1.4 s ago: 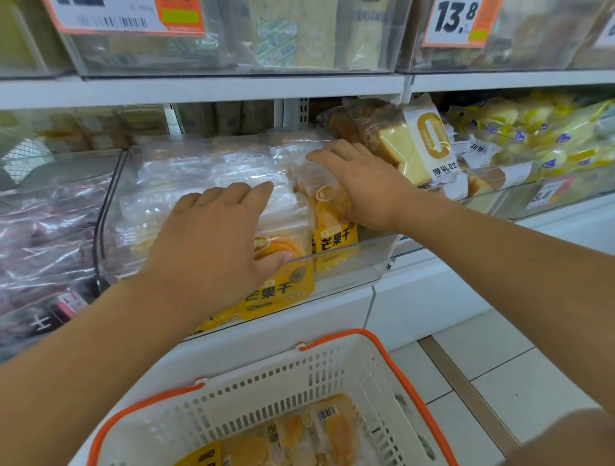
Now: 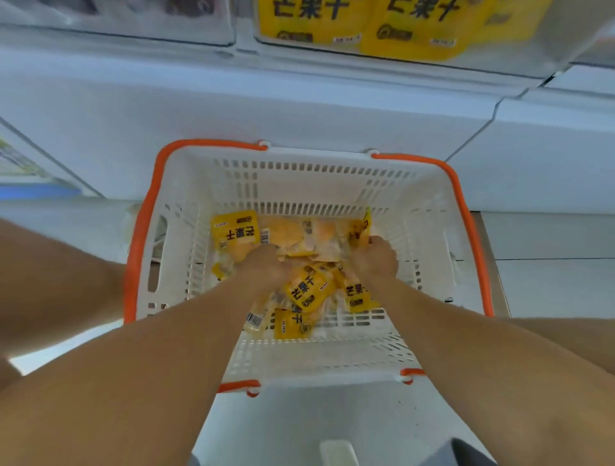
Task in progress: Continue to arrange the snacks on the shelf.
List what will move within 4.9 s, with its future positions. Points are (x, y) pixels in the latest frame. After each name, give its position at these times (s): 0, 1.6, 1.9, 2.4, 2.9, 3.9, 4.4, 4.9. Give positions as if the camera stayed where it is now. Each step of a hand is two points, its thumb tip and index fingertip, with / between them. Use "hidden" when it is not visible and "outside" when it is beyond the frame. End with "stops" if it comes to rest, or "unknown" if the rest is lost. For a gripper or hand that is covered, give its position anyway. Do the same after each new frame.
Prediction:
bunch of yellow dried mango packets: (307, 283) (291, 273) (298, 284) (307, 279) (311, 267) (314, 231) (346, 194) outside
left hand: (294, 262)/(276, 255) (282, 274)/(280, 269) (286, 265)/(290, 278) (320, 286)/(312, 289) (318, 274)/(314, 274) (339, 231)/(317, 232) (373, 220)/(365, 188) outside
right hand: (357, 241)/(362, 247) (370, 244)/(369, 240) (330, 298)/(317, 280) (348, 254)/(352, 246) (365, 268)/(369, 266) (328, 184)/(340, 193) (354, 158)/(362, 154) unknown

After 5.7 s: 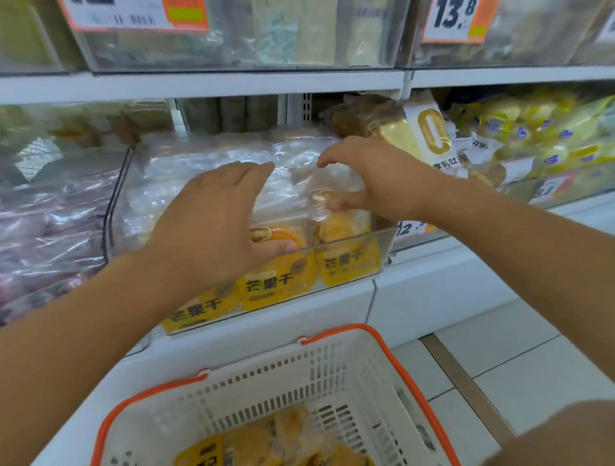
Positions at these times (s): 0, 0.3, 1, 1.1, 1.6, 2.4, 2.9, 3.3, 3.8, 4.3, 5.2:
bunch of yellow dried mango packets: (344, 231) (353, 257) stops
bunch of yellow dried mango packets: hidden hidden hidden hidden (250, 461) (245, 455) (255, 461) (266, 454) (235, 460) outside outside
left hand: (300, 244)/(274, 159) (303, 264)/(284, 249) outside/(206, 438) outside/(187, 449) outside (230, 455)/(244, 458) (217, 417)/(247, 447) outside/(265, 418) (245, 458)/(237, 451) outside/(212, 459) outside
right hand: (329, 209)/(319, 170) (345, 206)/(327, 196) outside/(337, 445) outside/(337, 453) (330, 443)/(326, 437) (255, 422)/(247, 418) (277, 430)/(271, 379) (281, 426)/(283, 394) (288, 451)/(297, 411) (319, 413)/(297, 402) (273, 426)/(275, 428)

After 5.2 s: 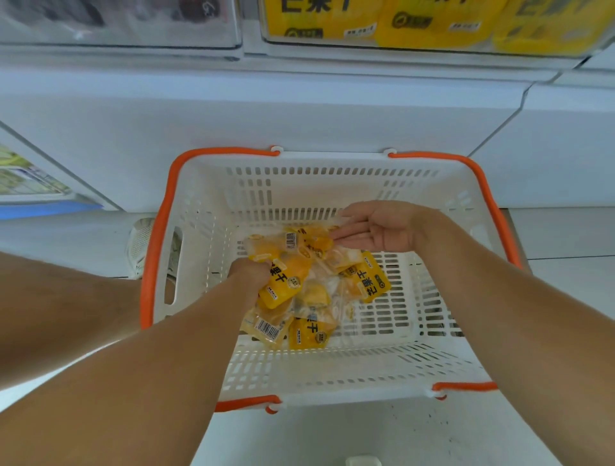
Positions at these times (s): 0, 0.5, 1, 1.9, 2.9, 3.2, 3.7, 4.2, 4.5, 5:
bunch of yellow dried mango packets: (281, 269) (283, 263) (313, 261) (354, 229) outside outside outside outside outside outside
left hand: (270, 261)/(264, 268) (265, 249)/(256, 249) (302, 231)/(317, 255) (377, 249)/(362, 214) outside outside outside outside outside outside
right hand: (338, 223)/(336, 226) (352, 216)/(352, 222) (332, 236)/(340, 239) (369, 229)/(375, 207) outside outside outside outside outside outside

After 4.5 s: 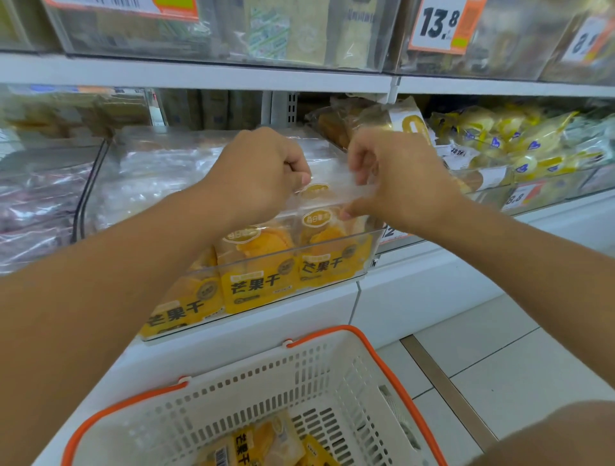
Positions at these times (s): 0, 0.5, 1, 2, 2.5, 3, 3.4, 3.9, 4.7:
bunch of yellow dried mango packets: (329, 240) (335, 238) (337, 232) (333, 257) stops
left hand: (309, 173)/(308, 181) (299, 186)/(316, 194) (299, 180)/(315, 194) (285, 296)/(261, 298) outside outside outside outside outside
right hand: (337, 220)/(353, 175) (350, 202)/(339, 206) (349, 200)/(339, 185) (268, 214)/(276, 208) outside outside (268, 438)/(267, 437) (306, 440)/(310, 416) (281, 375)/(279, 387)

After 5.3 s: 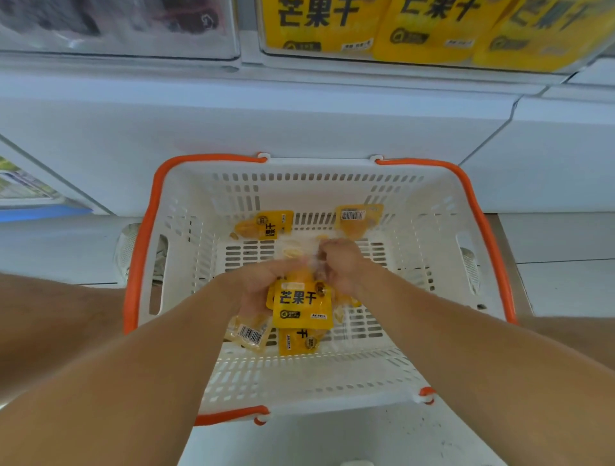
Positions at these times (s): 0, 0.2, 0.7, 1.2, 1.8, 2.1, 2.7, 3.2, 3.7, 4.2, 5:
clear plastic snack bin: (423, 35) (423, 35) (423, 35) (423, 35) (423, 35) (423, 35) outside outside (455, 35) stops
bunch of yellow dried mango packets: (302, 288) (292, 280) (278, 276) (288, 260) hidden hidden hidden hidden hidden hidden outside
left hand: (308, 267)/(313, 280) (295, 271)/(291, 274) (278, 255)/(265, 258) (287, 238)/(280, 242) unknown
right hand: (321, 248)/(318, 250) (339, 230)/(373, 228) (329, 220)/(330, 237) (349, 236)/(339, 221) (435, 29)/outside outside outside outside unknown

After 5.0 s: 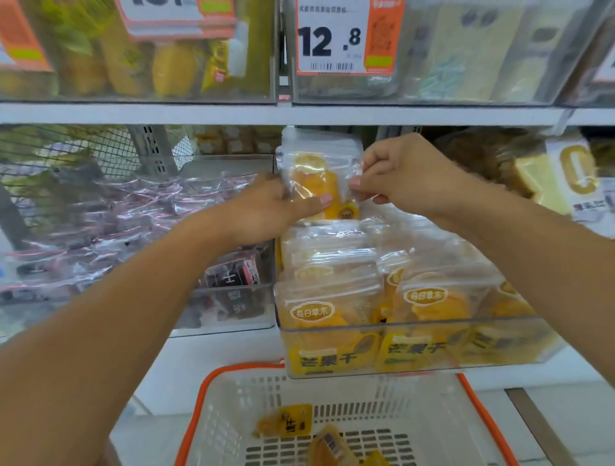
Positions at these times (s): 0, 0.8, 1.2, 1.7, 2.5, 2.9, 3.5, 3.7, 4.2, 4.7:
bunch of yellow dried mango packets: (320, 183) (312, 190) (314, 220) hidden hidden hidden hidden hidden hidden hidden
left hand: (341, 197)/(326, 207) (310, 195)/(307, 189) (323, 351)/(271, 385) outside outside (293, 442)/outside outside outside outside outside
right hand: (350, 181)/(359, 183) (359, 185)/(359, 171) outside outside/(379, 447) (368, 424)/(367, 421) outside outside outside outside (319, 457)/(317, 435)

